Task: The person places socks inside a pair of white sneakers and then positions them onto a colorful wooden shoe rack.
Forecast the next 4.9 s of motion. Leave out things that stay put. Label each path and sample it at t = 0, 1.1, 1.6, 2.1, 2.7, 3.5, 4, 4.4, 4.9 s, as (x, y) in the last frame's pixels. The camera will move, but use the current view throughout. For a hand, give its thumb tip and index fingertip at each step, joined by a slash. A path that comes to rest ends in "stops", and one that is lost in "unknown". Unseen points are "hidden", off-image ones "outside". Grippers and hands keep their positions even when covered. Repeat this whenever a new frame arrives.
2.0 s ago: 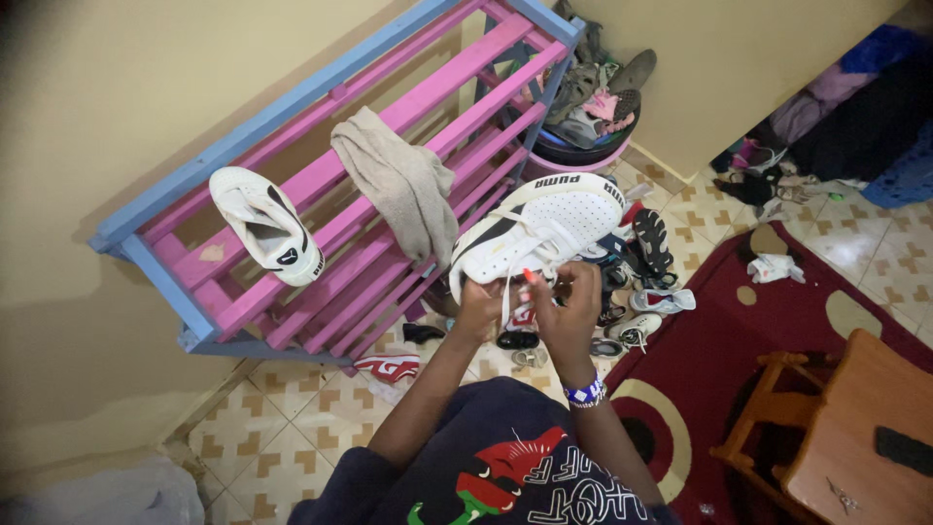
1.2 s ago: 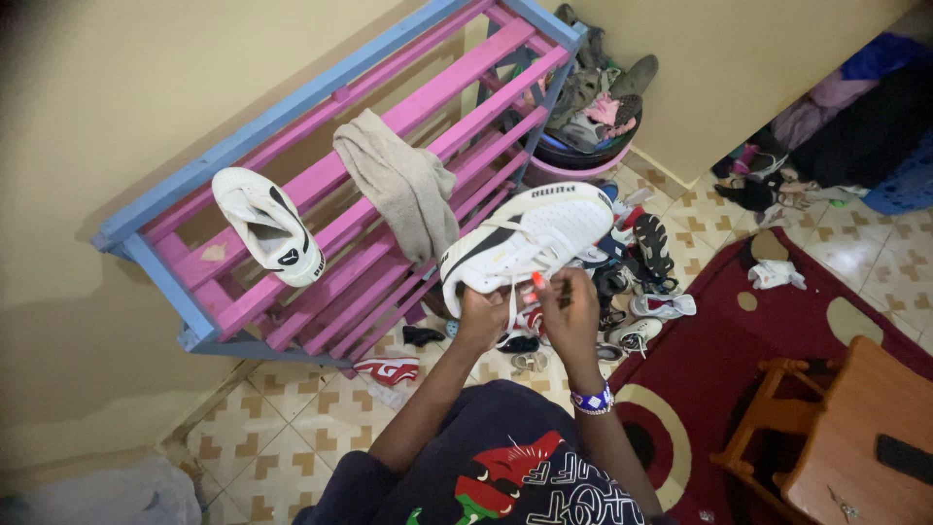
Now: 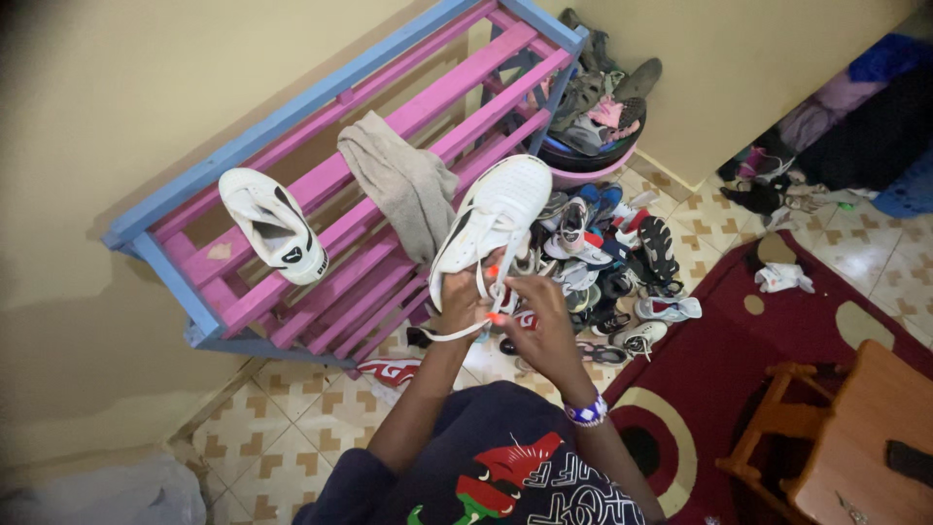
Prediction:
white Puma sneaker: (490, 226) (511, 229) (512, 220) (527, 214) (503, 215) (550, 213) (542, 221) (556, 220) (539, 223)
white shoelace: (480, 302) (488, 312) (494, 318) (510, 334) (499, 323) (505, 345) (513, 366) (523, 356) (511, 301)
left hand: (490, 274)/(486, 237) (510, 279)/(505, 256) (519, 261)/(517, 256) (539, 297)/(538, 252) (543, 277)/(532, 246) (552, 295)/(554, 249) (551, 298)/(549, 258) (557, 298)/(556, 255) (536, 290)/(535, 253)
right hand: (500, 317)/(510, 285) (502, 328)/(505, 339) (507, 329)/(505, 343) (576, 305)/(563, 305) (551, 308)/(537, 319) (575, 300)/(577, 298) (575, 300)/(561, 306) (587, 294)/(579, 306) (592, 306)/(595, 302)

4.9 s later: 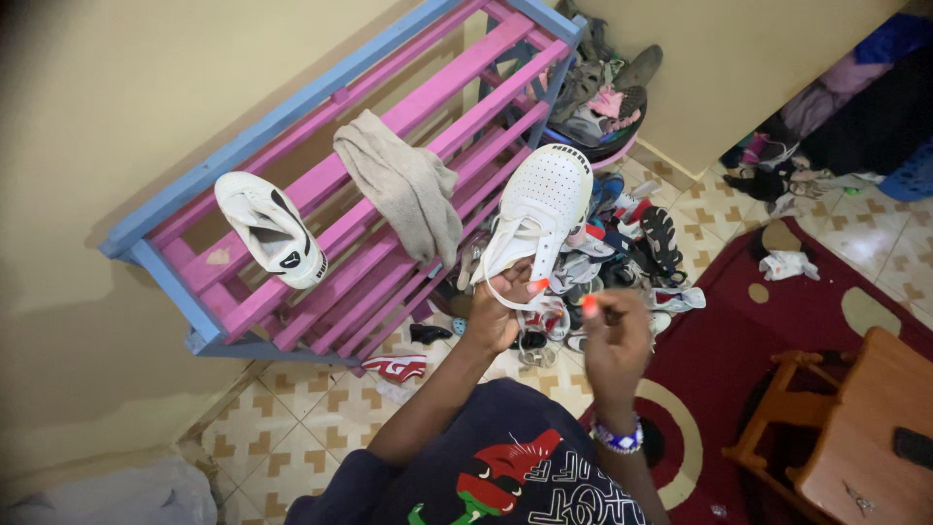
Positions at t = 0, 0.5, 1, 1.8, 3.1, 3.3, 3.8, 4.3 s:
white Puma sneaker: (535, 219) (539, 216) (531, 221) (534, 218) (519, 222) (518, 223) (483, 229) (519, 237)
white shoelace: (507, 299) (506, 324) (511, 324) (518, 301) (517, 303) (523, 301) (534, 310) (550, 312)
left hand: (533, 287)/(532, 249) (498, 258)/(536, 250) (528, 292)/(525, 249) (539, 280)/(537, 242) (533, 280)/(526, 248) (539, 284)/(526, 246) (544, 288)/(541, 274) (558, 289)/(549, 263)
right hand: (589, 302)/(593, 298) (527, 346)/(525, 342) (544, 319)/(540, 300) (552, 312)/(558, 302) (546, 314)/(546, 295) (550, 300)/(558, 288) (576, 293)/(584, 281) (581, 296)/(575, 288)

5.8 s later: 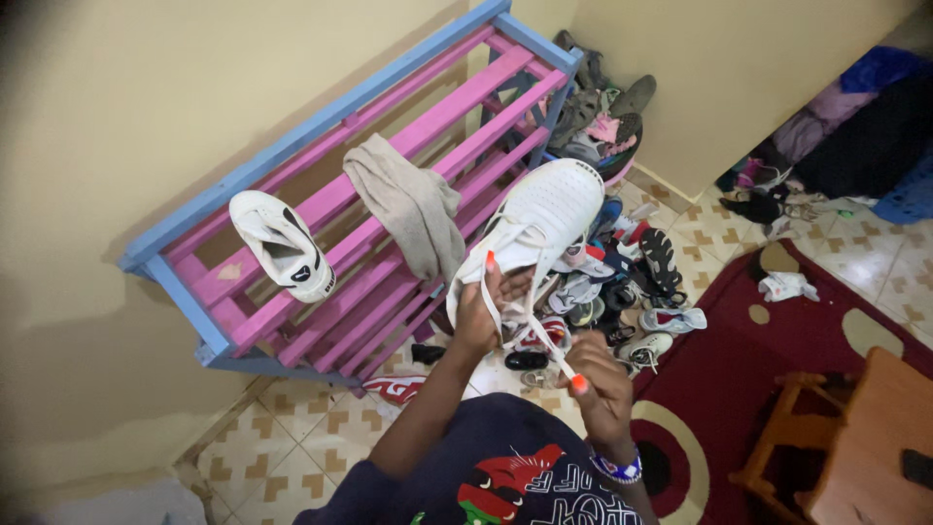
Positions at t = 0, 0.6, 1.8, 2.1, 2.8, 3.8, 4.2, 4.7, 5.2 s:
white Puma sneaker: (528, 233) (438, 195) (462, 216) (462, 217) (517, 255) (481, 256) (457, 282) (479, 268) (431, 282)
white shoelace: (541, 332) (487, 330) (535, 320) (525, 312) (454, 349) (640, 363) (658, 373) hidden hidden
left hand: (491, 264)/(518, 257) (423, 246)/(430, 224) (470, 244)/(471, 230) (475, 239)/(472, 233) (514, 272)/(522, 271) (469, 253)/(475, 249) (453, 269)/(460, 268) (467, 285)/(474, 275) (424, 296)/(433, 282)
right hand: (578, 383)/(566, 387) (533, 397)/(531, 412) (618, 465)/(617, 475) (597, 442)/(554, 454) (515, 293)/(533, 273) (588, 402)/(578, 386) (617, 341)/(612, 320) (501, 297)/(502, 285) (465, 291)/(466, 291)

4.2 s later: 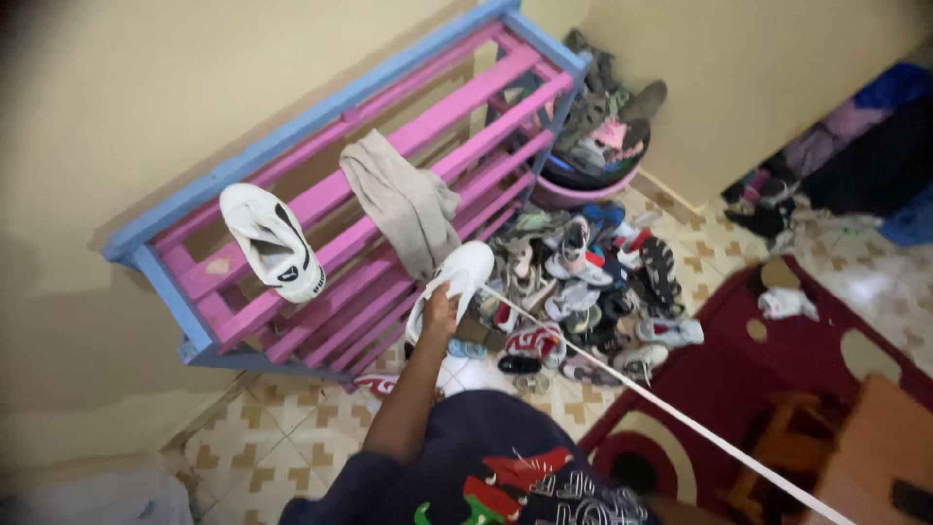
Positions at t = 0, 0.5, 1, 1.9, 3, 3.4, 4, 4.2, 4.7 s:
white Puma sneaker: (453, 287) (475, 275) (426, 288) (499, 277) (602, 342) (534, 333) (507, 281) (496, 281) (455, 252)
white shoelace: (649, 394) hidden hidden (573, 398) (590, 360) (596, 345) hidden hidden hidden
left hand: (449, 274)/(457, 273) (462, 291)/(470, 282) (417, 302)/(428, 287) (466, 286)/(476, 281) (610, 368)/(611, 354) (588, 409)/(611, 391) (472, 328)/(473, 318) (434, 300)/(480, 288) (440, 274)/(465, 264)
right hand: (609, 359)/(605, 337) (495, 306)/(497, 294) (459, 299)/(460, 299) (581, 382)/(565, 384) (681, 350)/(673, 339) (601, 307)/(595, 297) (563, 254)/(572, 243) (559, 247)/(566, 232) (428, 336)/(463, 269)

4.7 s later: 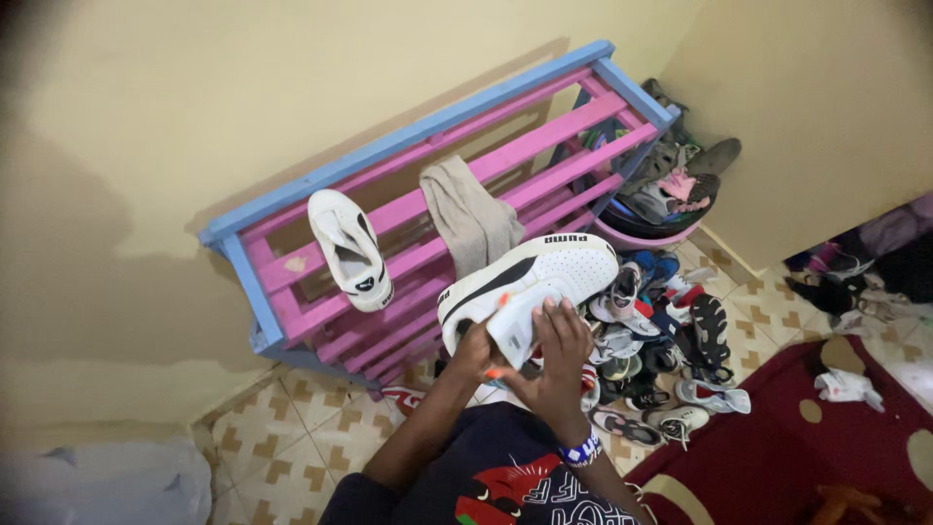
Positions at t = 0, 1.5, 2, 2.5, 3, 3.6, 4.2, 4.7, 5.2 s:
white Puma sneaker: (526, 289) (614, 328) (628, 330) (623, 328) (633, 328) (613, 323) (490, 281) (454, 235) (545, 248)
grey-beige towel: (469, 214) (469, 214) (469, 214) (469, 214) (469, 214) (469, 214) (469, 214) (535, 201) (659, 192)
left hand: (504, 305)/(529, 298) (622, 360)/(624, 325) (624, 351)/(621, 335) (608, 344)/(611, 325) (608, 362)/(610, 319) (568, 348)/(577, 321) (403, 304)/(474, 268) (446, 268)/(463, 235) (551, 293)/(560, 268)
right hand: (493, 371)/(539, 311) (686, 345)/(704, 317) (705, 357)/(734, 332) (696, 334)/(712, 322) (704, 336)/(719, 326) (691, 317)/(695, 306) (553, 212)/(518, 223) (554, 232)/(561, 216) (608, 228)/(645, 216)

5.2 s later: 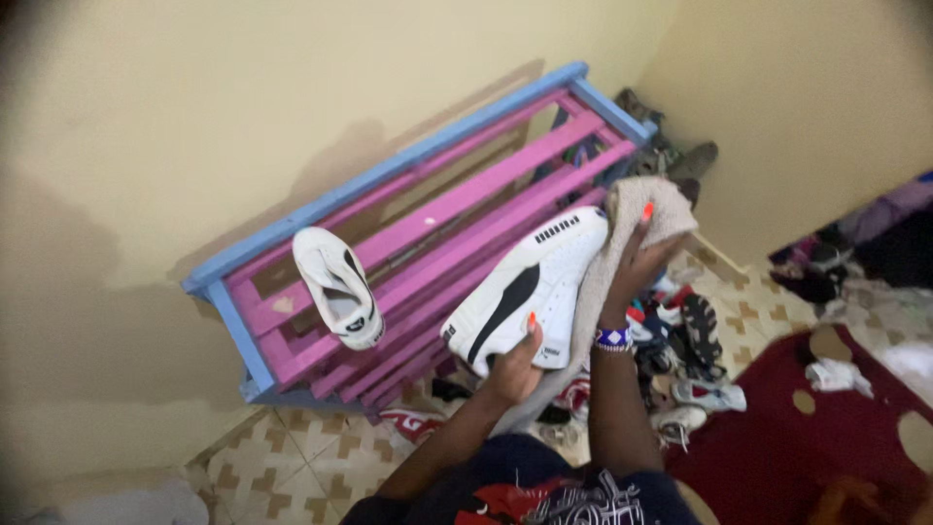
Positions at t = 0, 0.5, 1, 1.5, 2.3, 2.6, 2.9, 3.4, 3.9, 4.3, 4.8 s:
white Puma sneaker: (522, 295) (526, 330) (520, 352) (511, 358) (554, 322) (554, 324) (559, 312) (555, 326) (561, 320) (558, 341) (555, 309)
grey-beige towel: (630, 241) (648, 286) (642, 281) (615, 331) (642, 309) (629, 329) (644, 253) (492, 329) (613, 394) (614, 378) (577, 386)
left hand: (532, 341)/(539, 313) (541, 358)/(547, 334) (545, 369)/(561, 356) (555, 379)/(549, 369) (488, 331)/(545, 302) (495, 336)/(558, 310) (529, 351)/(564, 324) (604, 415)/(581, 356) (539, 378)/(534, 338) (510, 389)/(546, 347) (547, 379)/(545, 344)
right hand: (583, 275)/(619, 260) (649, 249)/(692, 243) (625, 251)/(672, 243) (609, 303)/(635, 276) (624, 296)/(683, 283) (573, 338)/(654, 326) (638, 258)/(656, 236) (605, 315)/(568, 308) (625, 330)/(604, 298) (607, 332)/(611, 299) (545, 403)/(596, 364)

